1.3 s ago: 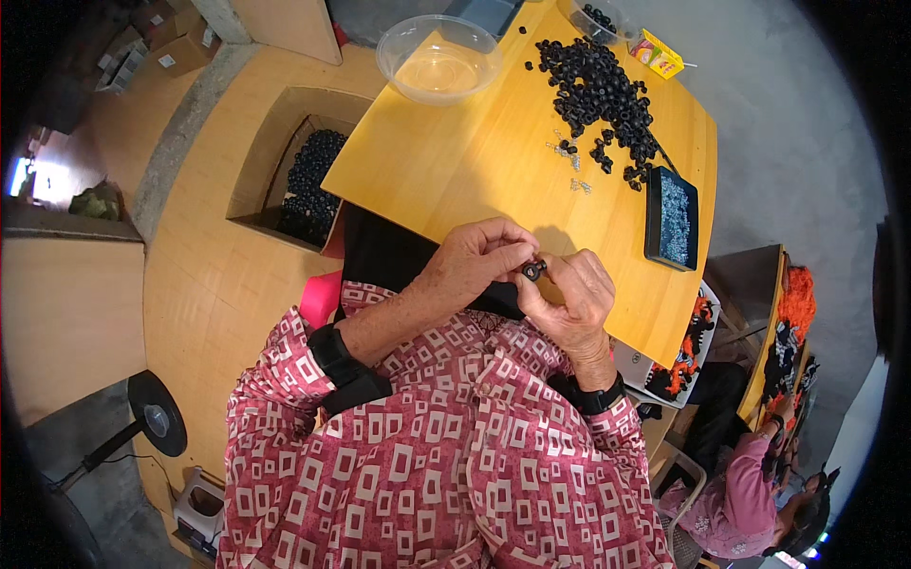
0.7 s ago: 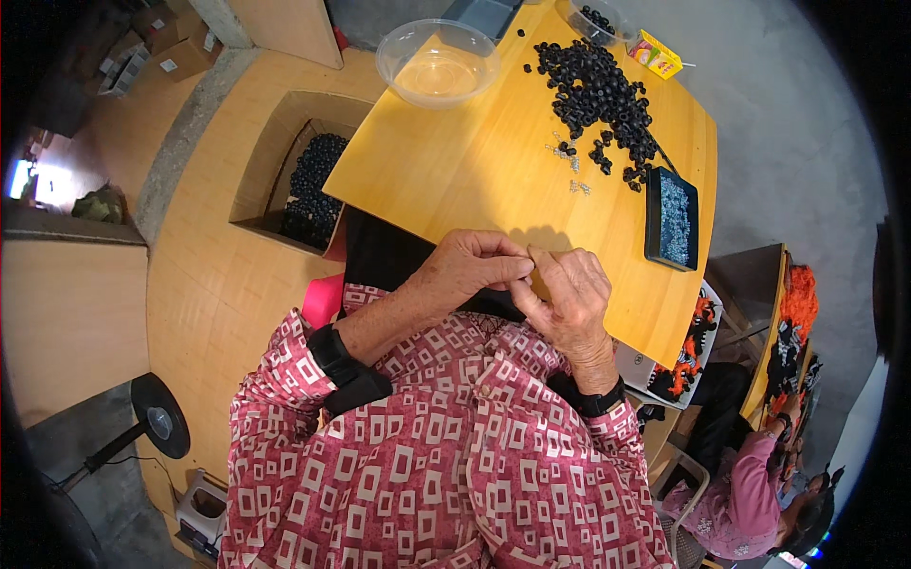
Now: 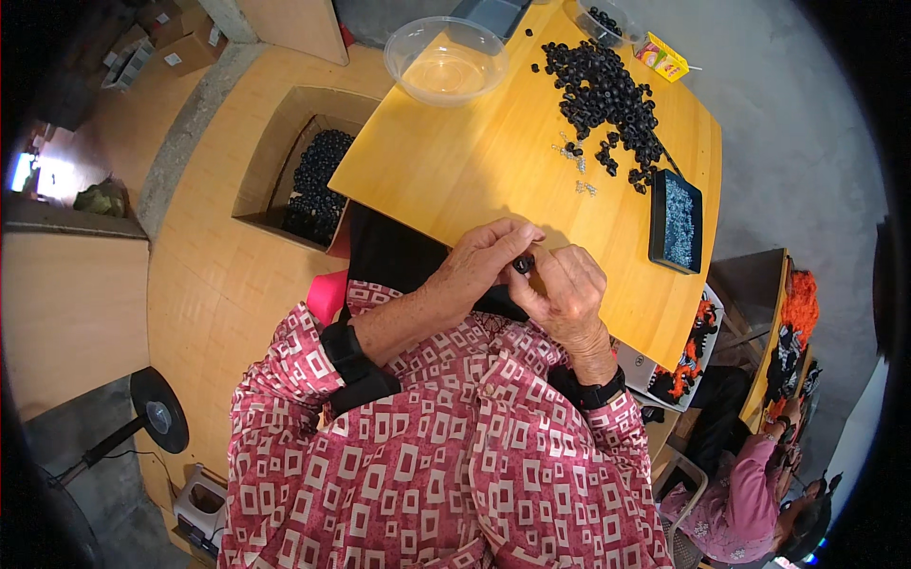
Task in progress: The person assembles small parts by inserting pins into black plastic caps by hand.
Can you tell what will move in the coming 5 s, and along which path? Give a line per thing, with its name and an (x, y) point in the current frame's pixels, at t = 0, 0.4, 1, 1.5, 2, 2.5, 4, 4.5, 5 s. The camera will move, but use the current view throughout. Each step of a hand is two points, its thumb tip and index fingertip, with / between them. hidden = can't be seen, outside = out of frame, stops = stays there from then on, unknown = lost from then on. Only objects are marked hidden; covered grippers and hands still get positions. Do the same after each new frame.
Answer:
small black plastic cap: (522, 263) (520, 267) (542, 255) (545, 261) (542, 263) (578, 256) (642, 274) (627, 275) (618, 272)
left hand: (526, 232)/(542, 246) (528, 222)/(557, 238) (532, 252)/(541, 243) (530, 257)/(539, 243) (535, 271)/(541, 256) (568, 271)/(577, 250) (630, 285)/(639, 269) (618, 285)/(628, 272) (608, 266)/(613, 262)
right hand: (520, 268)/(535, 257) (517, 265)/(529, 251) (542, 264)/(552, 230) (552, 273)/(555, 251) (553, 273)/(553, 257) (590, 267)/(592, 252) (653, 285)/(657, 273) (631, 291)/(644, 274) (616, 285)/(627, 264)

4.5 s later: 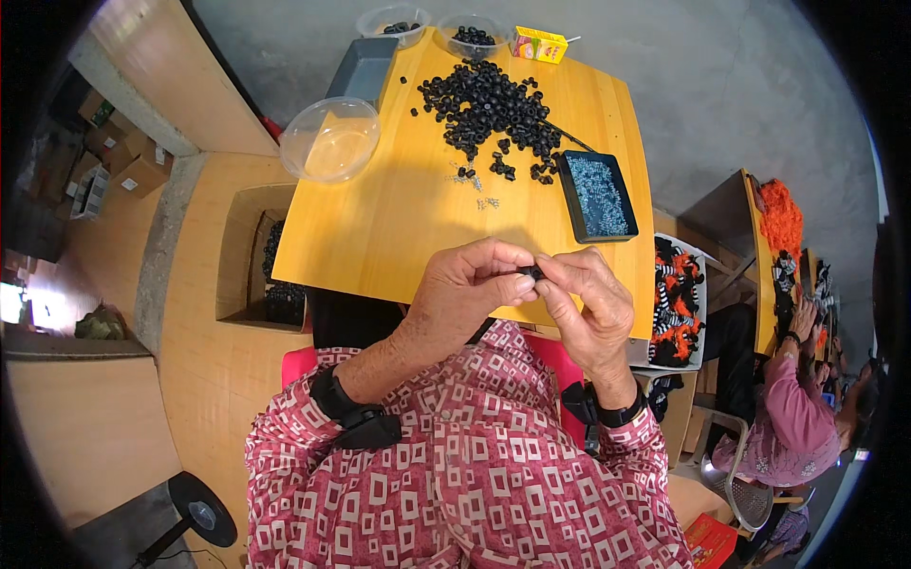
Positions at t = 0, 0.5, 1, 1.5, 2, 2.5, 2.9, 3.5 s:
small black plastic cap: (531, 272) (526, 271) (517, 277) (508, 277) (501, 281) (493, 280) (490, 276) hidden
left hand: (524, 284)/(534, 268) (512, 270)/(521, 263) (511, 285)/(519, 275) (503, 283)/(510, 268) (492, 288)/(498, 278) (485, 286)/(491, 274) (485, 282)/(493, 275) (492, 273)/(499, 267)
right hand: (542, 284)/(545, 264) (530, 284)/(531, 261) (533, 291)/(532, 274) (525, 286)/(523, 273) (511, 289)/(510, 278) (505, 285)/(502, 275) (500, 286)/(496, 269) (495, 281)/(496, 253)

